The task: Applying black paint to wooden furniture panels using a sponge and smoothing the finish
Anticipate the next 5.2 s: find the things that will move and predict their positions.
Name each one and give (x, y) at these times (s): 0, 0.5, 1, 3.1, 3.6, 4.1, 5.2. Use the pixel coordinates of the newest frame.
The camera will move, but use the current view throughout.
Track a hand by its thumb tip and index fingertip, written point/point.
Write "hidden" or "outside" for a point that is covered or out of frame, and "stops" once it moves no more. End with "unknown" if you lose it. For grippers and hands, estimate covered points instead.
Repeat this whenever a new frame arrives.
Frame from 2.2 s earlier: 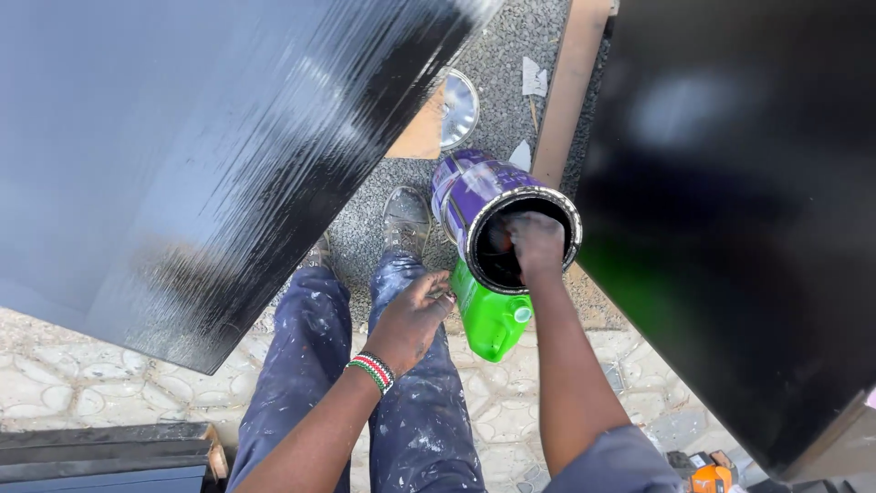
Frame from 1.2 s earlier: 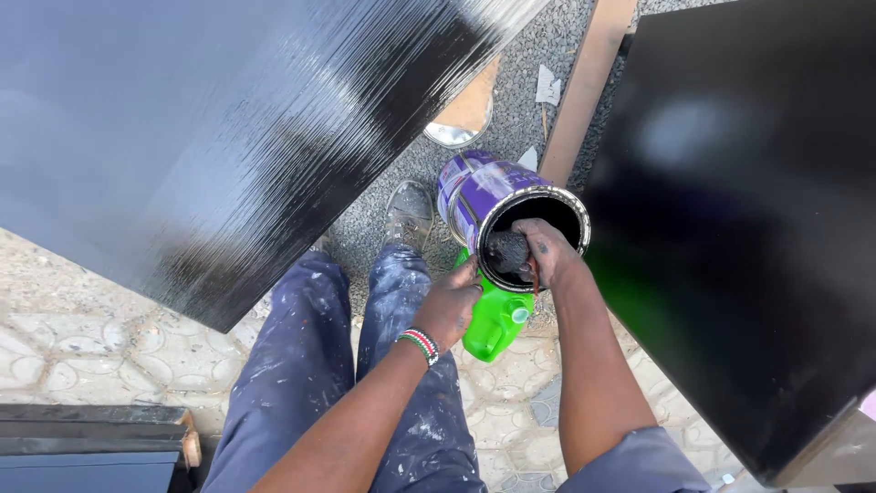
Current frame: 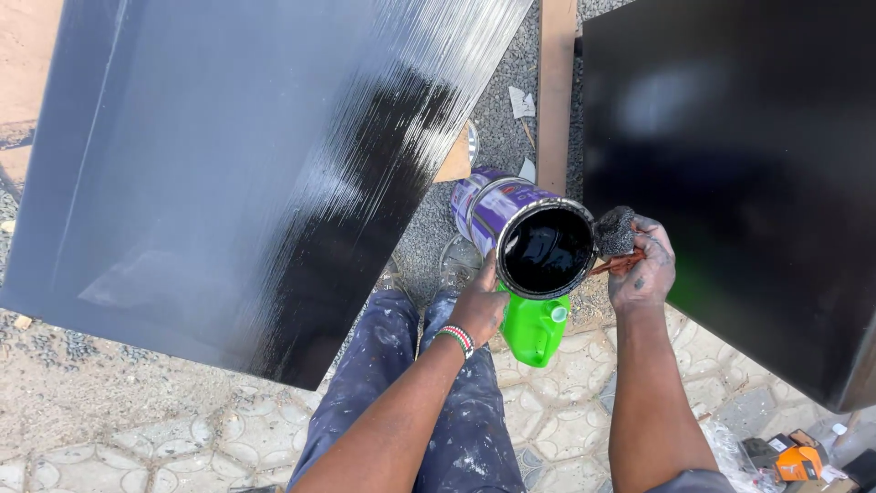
paint-soaked black and orange sponge: (615, 234) (557, 248) (587, 198) (241, 254) outside (167, 350) outside
left hand: (510, 295)/(496, 248) (503, 270)/(495, 236) (532, 289)/(545, 271) outside outside outside outside
right hand: (634, 235)/(635, 223) (569, 228)/(567, 230) (599, 197)/(585, 190) (303, 242)/(301, 245) outside (180, 383)/(185, 386) outside

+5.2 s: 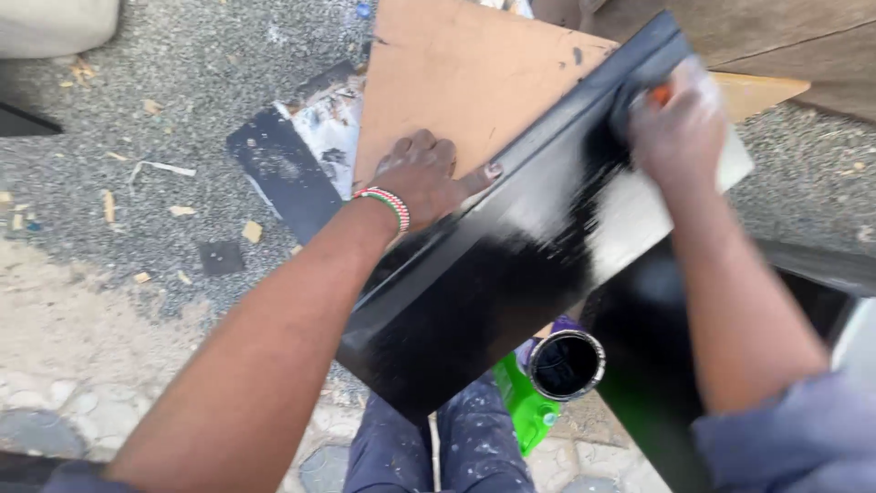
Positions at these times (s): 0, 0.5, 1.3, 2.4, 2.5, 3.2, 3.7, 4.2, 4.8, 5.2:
paint-soaked black and orange sponge: (641, 103) (595, 243) (559, 356) (545, 375) (551, 378) (626, 389) (522, 215) (632, 114) (410, 275) (741, 58)
left hand: (495, 173)/(449, 167) (484, 170)/(454, 163) (544, 416)/(533, 408) (528, 375)/(519, 363) (528, 374)/(520, 362) (559, 434)/(567, 425) (458, 153)/(431, 203) (464, 130)/(436, 187) (472, 124)/(436, 185) (463, 125)/(431, 187)
right hand: (660, 98)/(671, 103) (293, 451)/(293, 455) (557, 359)/(564, 350) (549, 370)/(546, 365) (550, 366)/(549, 365) (640, 380)/(614, 354) (521, 219)/(528, 224) (615, 116)/(620, 121) (420, 292)/(413, 289) (743, 58)/(752, 51)

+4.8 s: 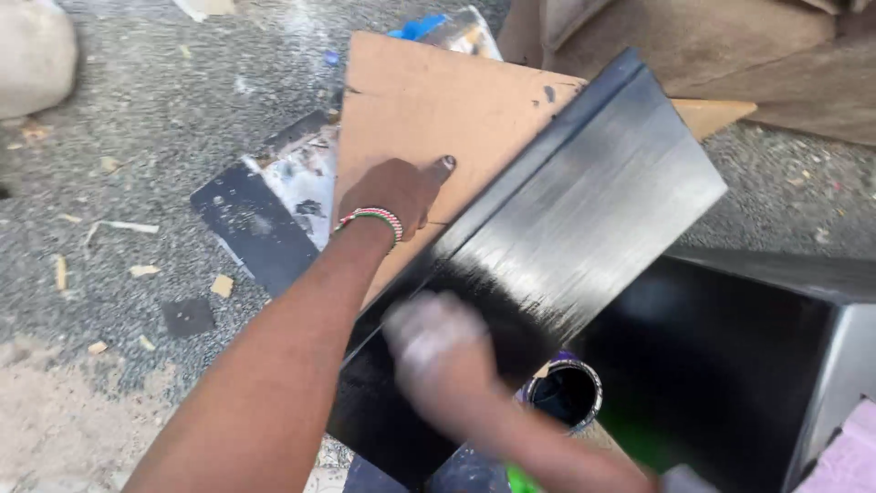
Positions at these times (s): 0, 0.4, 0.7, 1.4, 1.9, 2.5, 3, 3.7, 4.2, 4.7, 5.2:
paint-soaked black and orange sponge: (402, 320) (701, 81) (465, 294) (349, 398) (484, 255) (666, 153) outside (557, 380) (557, 379) (556, 401) (551, 407)
left hand: (453, 161)/(423, 225) (445, 162)/(418, 228) (447, 160)/(420, 220) outside (439, 458)/(443, 492) (450, 459)/(464, 476) outside (508, 408)/(513, 412) (512, 401)/(518, 411) (520, 399)/(523, 418) (519, 397)/(520, 417)
right hand: (414, 338)/(407, 335) (702, 80)/(710, 74) (470, 307)/(473, 309) (360, 402)/(361, 393) (503, 265)/(489, 246) (675, 150)/(674, 134) outside (558, 389)/(560, 379) (554, 382)/(555, 373) (559, 398)/(555, 386) (555, 395)/(552, 398)

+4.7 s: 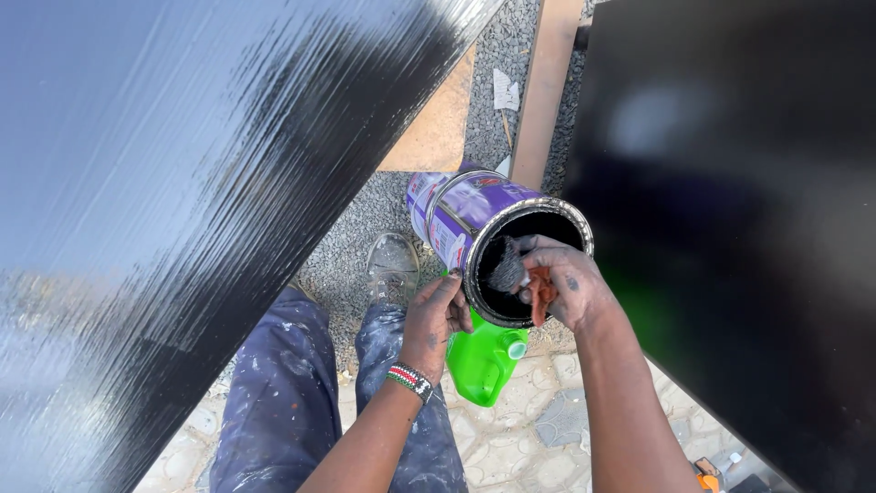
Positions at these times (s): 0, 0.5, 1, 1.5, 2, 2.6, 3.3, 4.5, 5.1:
paint-soaked black and orange sponge: (515, 273) (505, 281) (515, 262) (509, 239) (515, 267) (519, 287) (509, 291) (188, 339) outside
right hand: (520, 266)/(513, 251) (512, 262)/(508, 266) (521, 263)/(519, 252) (508, 241)/(505, 231) (518, 247)/(517, 246) (514, 265)/(505, 270) (517, 268)/(508, 268) (232, 341)/(197, 333) outside

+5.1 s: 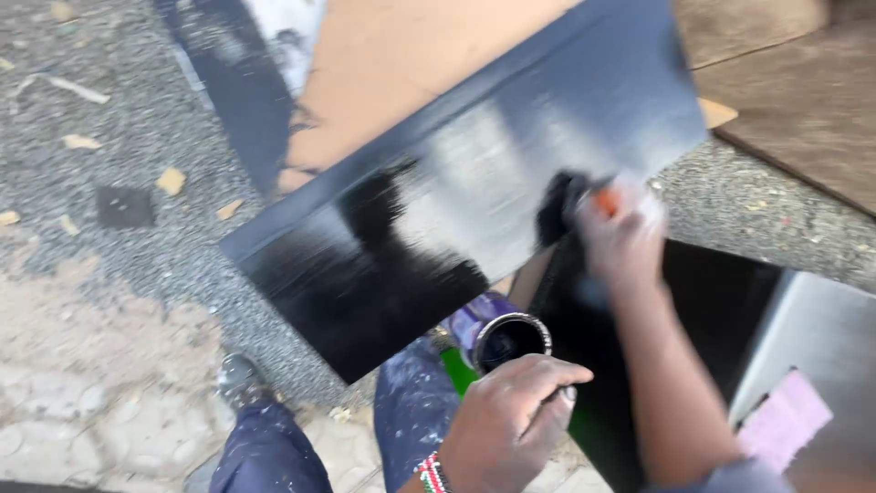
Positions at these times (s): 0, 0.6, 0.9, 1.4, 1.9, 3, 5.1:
paint-soaked black and orange sponge: (586, 201) (485, 268) (739, 89) (341, 330) (478, 391) (493, 361) (550, 232)
left hand: (565, 393)/(586, 374) (482, 425)/(505, 401) (528, 357)/(540, 344) (446, 456)/(482, 428) (440, 460)/(454, 445) (482, 392)/(476, 370) (488, 429)/(520, 411)
right hand: (586, 200)/(596, 208) (488, 268)/(495, 260) (741, 89)/(741, 81) (355, 356)/(354, 363) (478, 391)/(484, 382) (501, 356)/(498, 345) (545, 249)/(559, 252)

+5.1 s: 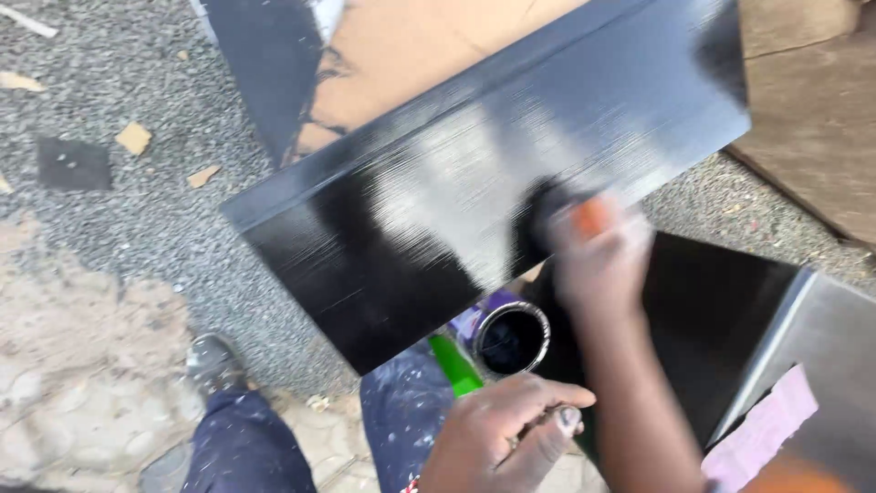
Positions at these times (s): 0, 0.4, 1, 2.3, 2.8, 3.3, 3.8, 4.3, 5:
paint-soaked black and orange sponge: (568, 215) (437, 279) (537, 227) (223, 382) (507, 367) (493, 327) (488, 324) (483, 347) (594, 265)
left hand: (571, 417)/(592, 397) (558, 456)/(585, 429) (607, 395)/(625, 380) (659, 468)/(657, 456) (480, 410)/(486, 398) (496, 400)/(485, 367) (485, 396)/(475, 367) (491, 395)/(482, 370) (498, 335)/(478, 372)
right hand: (561, 233)/(576, 236) (460, 293)/(455, 296) (523, 200)/(533, 202) (241, 396)/(237, 378) (507, 366)/(516, 363) (493, 338)/(491, 337) (485, 327)/(489, 326) (492, 341)/(487, 335) (617, 251)/(596, 243)

